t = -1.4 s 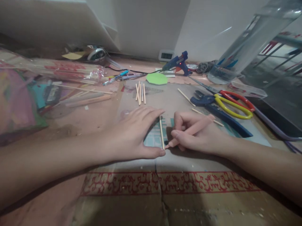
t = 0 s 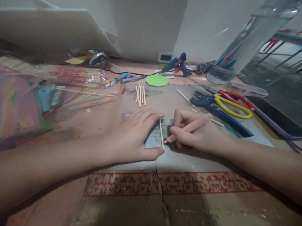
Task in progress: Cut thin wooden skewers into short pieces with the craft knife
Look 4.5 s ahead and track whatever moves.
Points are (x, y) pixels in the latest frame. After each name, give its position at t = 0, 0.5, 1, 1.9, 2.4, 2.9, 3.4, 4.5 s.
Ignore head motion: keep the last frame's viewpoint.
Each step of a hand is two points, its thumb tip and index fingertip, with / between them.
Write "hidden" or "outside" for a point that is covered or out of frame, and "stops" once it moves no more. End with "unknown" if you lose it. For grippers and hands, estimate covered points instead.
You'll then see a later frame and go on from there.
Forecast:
pink pen-style craft knife: (188, 129) (187, 124) (188, 131) (186, 120) (186, 119) (185, 118) (185, 117) (199, 105)
left hand: (160, 149)/(164, 120) (162, 151)/(165, 120) (162, 152)/(166, 120) (163, 152)/(165, 120) (163, 152)/(165, 119) (163, 151)/(165, 120) (162, 152)/(164, 120) (166, 155)/(160, 116)
right hand: (168, 132)/(177, 135) (166, 124)/(177, 129) (168, 135)/(180, 137) (165, 120)/(175, 129) (165, 118)/(175, 127) (166, 117)/(176, 130) (166, 115)/(175, 126) (177, 109)/(178, 119)

